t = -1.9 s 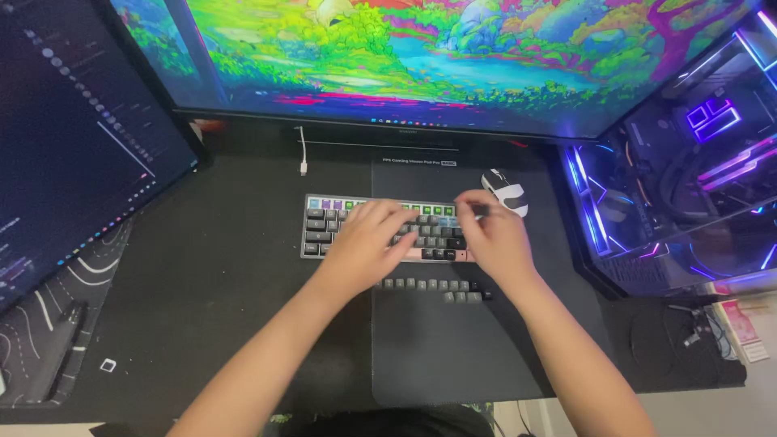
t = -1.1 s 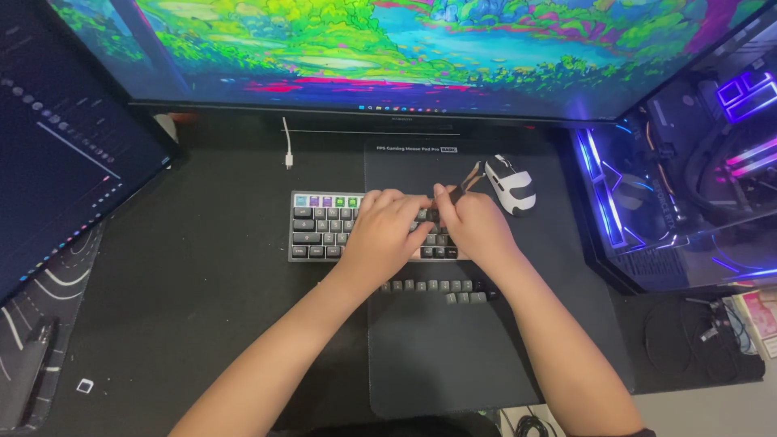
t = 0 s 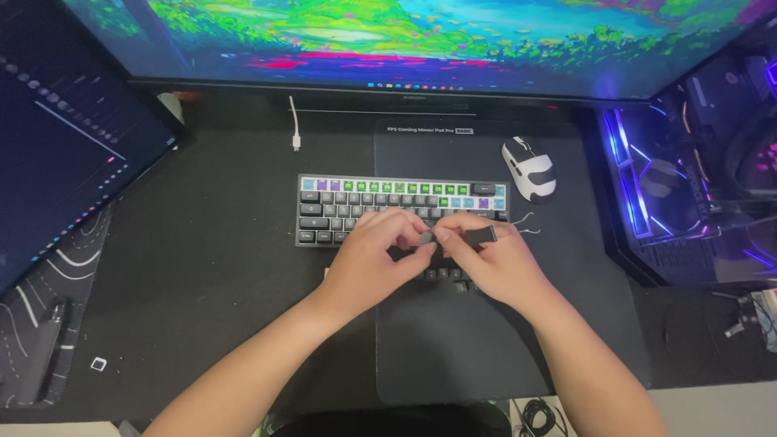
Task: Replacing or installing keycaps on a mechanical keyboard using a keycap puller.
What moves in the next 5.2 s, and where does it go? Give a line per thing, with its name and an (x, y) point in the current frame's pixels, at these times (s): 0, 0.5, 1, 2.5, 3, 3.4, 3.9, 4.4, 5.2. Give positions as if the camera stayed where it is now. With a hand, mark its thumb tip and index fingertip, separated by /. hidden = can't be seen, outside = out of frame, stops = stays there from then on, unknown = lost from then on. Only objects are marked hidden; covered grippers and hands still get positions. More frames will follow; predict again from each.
keycap puller: (480, 235) (519, 216) (510, 219) (466, 193) (458, 164) (472, 220) (472, 234) (484, 224) (497, 221)
gray keycap: (426, 238) (437, 269) (447, 296) (450, 287) stops
gray keycap: (431, 202) (431, 202) (431, 202) (431, 202) (430, 200) (431, 241) (426, 238) (426, 240) (439, 290)
left hand: (430, 250)/(414, 247) (445, 275)/(445, 263) (449, 309)/(430, 293) (385, 214)/(382, 209) (400, 229)/(400, 215) (428, 254)/(431, 233) (423, 249)/(423, 235) (427, 252)/(423, 236) (429, 301)/(433, 279)
right hand: (441, 231)/(432, 235) (475, 209)/(467, 220) (472, 207)/(463, 215) (442, 191)/(436, 199) (431, 169)/(435, 202) (440, 208)/(435, 237) (438, 225)/(422, 228) (442, 218)/(432, 218) (461, 203)/(450, 211)

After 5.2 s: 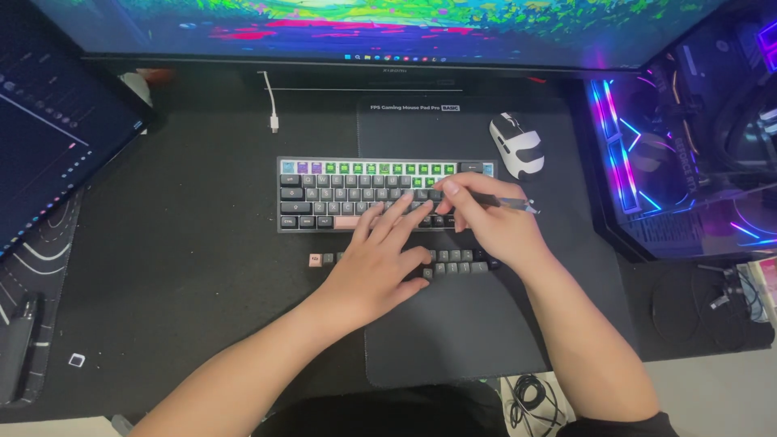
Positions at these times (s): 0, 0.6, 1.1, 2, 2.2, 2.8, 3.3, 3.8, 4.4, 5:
keycap puller: (486, 199) (505, 187) (447, 181) (464, 148) (455, 193) (455, 205) (506, 187) (486, 197) (493, 193) (414, 168)
gray keycap: (404, 181) (404, 181) (406, 188) (408, 198) (403, 216) (406, 215) (414, 271) stops
left hand: (419, 283)/(422, 261) (427, 283)/(424, 256) (394, 221)/(390, 191) (404, 222)/(398, 177) (410, 230)/(412, 191) (403, 224)/(410, 201) (406, 283)/(412, 266) (408, 278)/(396, 272) (408, 273)/(399, 261) (351, 199)/(349, 175)
right hand: (448, 182)/(438, 190) (484, 159)/(447, 170) (420, 174)/(412, 183) (418, 158)/(419, 204) (424, 185)/(420, 217) (418, 199)/(408, 196) (473, 165)/(458, 166) (467, 167)/(451, 167) (463, 165)/(460, 159) (391, 169)/(391, 180)

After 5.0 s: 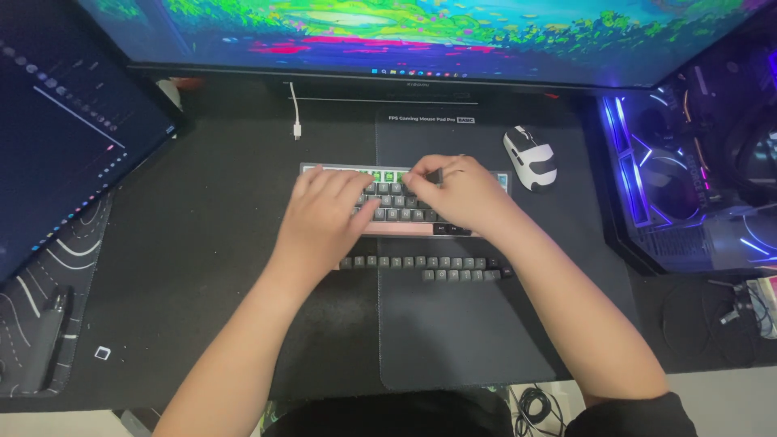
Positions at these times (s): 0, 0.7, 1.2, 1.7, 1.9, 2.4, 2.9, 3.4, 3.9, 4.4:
keycap puller: (435, 176) (463, 152) (474, 220) (480, 210) (504, 200) (493, 209) (514, 215) (465, 180) (418, 170) (420, 151)
gray keycap: (410, 191) (408, 194) (422, 224) (429, 230) (423, 260) (417, 277) stops
left hand: (373, 204)/(372, 181) (397, 214)/(404, 183) (422, 239)/(429, 211) (423, 238)/(426, 221) (420, 264)/(419, 252) (410, 284)/(405, 271) (415, 289)/(406, 271) (360, 199)/(354, 187) (372, 200)/(371, 188) (381, 206)/(383, 185)
right hand: (413, 176)/(412, 187) (419, 157)/(413, 193) (432, 209)/(424, 216) (442, 205)/(437, 202) (463, 188)/(458, 189) (457, 190)/(449, 198) (504, 175)/(481, 142) (433, 169)/(428, 171) (400, 169)/(402, 186) (397, 156)/(402, 201)

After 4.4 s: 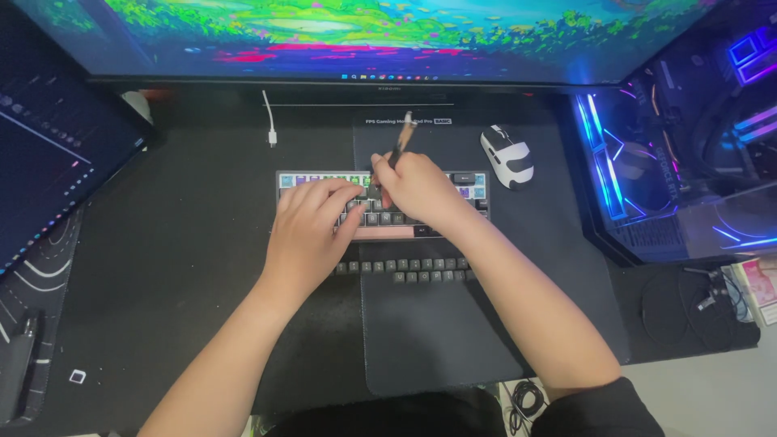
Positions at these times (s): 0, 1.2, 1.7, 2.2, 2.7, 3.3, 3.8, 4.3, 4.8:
keycap puller: (396, 154) (450, 219) (473, 207) (463, 211) (452, 210) (397, 176) (375, 159) (435, 216) (445, 233)
gray keycap: (374, 192) (403, 235) (393, 280) (390, 279) stops
gray keycap: (362, 193) (362, 193) (362, 193) (362, 193) (362, 193) (362, 193) (360, 194) (386, 225) (395, 237)
left hand: (359, 211)/(360, 191) (401, 244)/(401, 227) (394, 291)/(391, 281) (389, 293)/(377, 279) (373, 258)/(359, 254) (316, 205)/(311, 190) (330, 210)/(328, 193) (384, 243)/(388, 213) (393, 252)/(396, 234)
right hand: (373, 160)/(380, 205) (413, 216)/(407, 216) (442, 191)/(431, 196) (431, 201)/(421, 203) (437, 194)/(414, 215) (371, 178)/(371, 187) (353, 169)/(370, 196) (395, 203)/(388, 231) (408, 220)/(401, 224)

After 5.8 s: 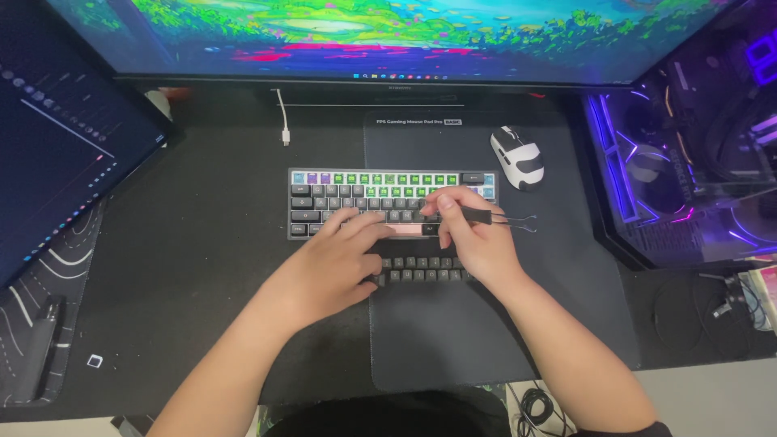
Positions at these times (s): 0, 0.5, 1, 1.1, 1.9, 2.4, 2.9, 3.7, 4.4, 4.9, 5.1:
keycap puller: (476, 215) (469, 221) (439, 184) (417, 179) (358, 165) (417, 198) (443, 212) (445, 210) (384, 180) (337, 157) (359, 150)
gray keycap: (358, 191) (358, 191) (358, 191) (358, 191) (368, 202) (376, 211) (392, 228) (367, 283) stops
left hand: (370, 287)/(372, 272) (373, 290)/(370, 274) (303, 202)/(299, 195) (293, 193)/(291, 186) (307, 186)/(307, 177) (374, 225)/(378, 198) (383, 241)/(385, 227) (364, 296)/(354, 281) (308, 194)/(305, 185) (312, 187)/(311, 170) (326, 197)/(323, 168)
right hand: (445, 195)/(429, 202) (437, 199)/(419, 208) (407, 177)/(401, 171) (388, 168)/(384, 169) (343, 171)/(360, 190) (383, 188)/(388, 226) (410, 202)/(402, 209) (417, 192)/(402, 204) (357, 177)/(357, 190) (330, 163)/(345, 186) (338, 154)/(342, 202)

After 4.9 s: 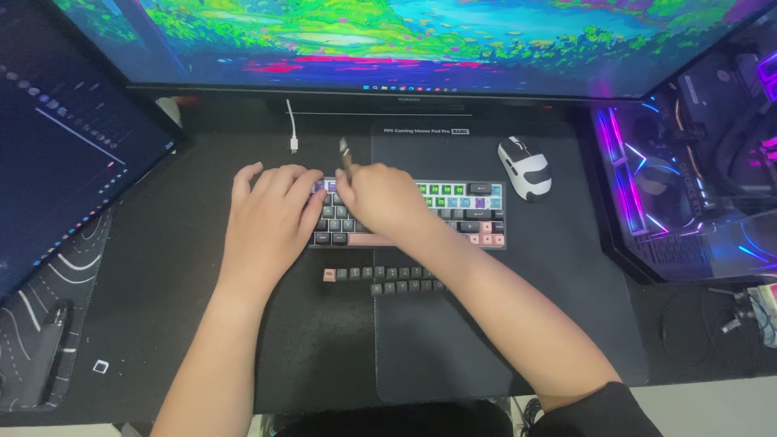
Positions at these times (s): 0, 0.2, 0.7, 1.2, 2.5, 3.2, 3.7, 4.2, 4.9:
keycap puller: (347, 164) (370, 157) (450, 247) (459, 237) (461, 247) (408, 214) (332, 177) (375, 173) (443, 257)
gray keycap: (352, 197) (352, 197) (399, 247) (397, 242) (379, 284) stops
gray keycap: (336, 199) (336, 199) (336, 199) (336, 199) (336, 199) (336, 199) (340, 198) (344, 198) (395, 252)
left hand: (323, 194)/(322, 176) (336, 203)/(334, 175) (396, 259)/(403, 228) (392, 255)/(393, 239) (367, 295)/(354, 286) (310, 217)/(301, 214) (302, 201)/(296, 190) (339, 217)/(333, 204) (391, 267)/(391, 250)
right hand: (340, 170)/(355, 192) (349, 161)/(352, 209) (411, 234)/(404, 229) (430, 222)/(408, 225) (430, 227)/(411, 227) (381, 206)/(374, 200) (325, 189)/(336, 189) (343, 170)/(352, 200) (404, 245)/(400, 239)

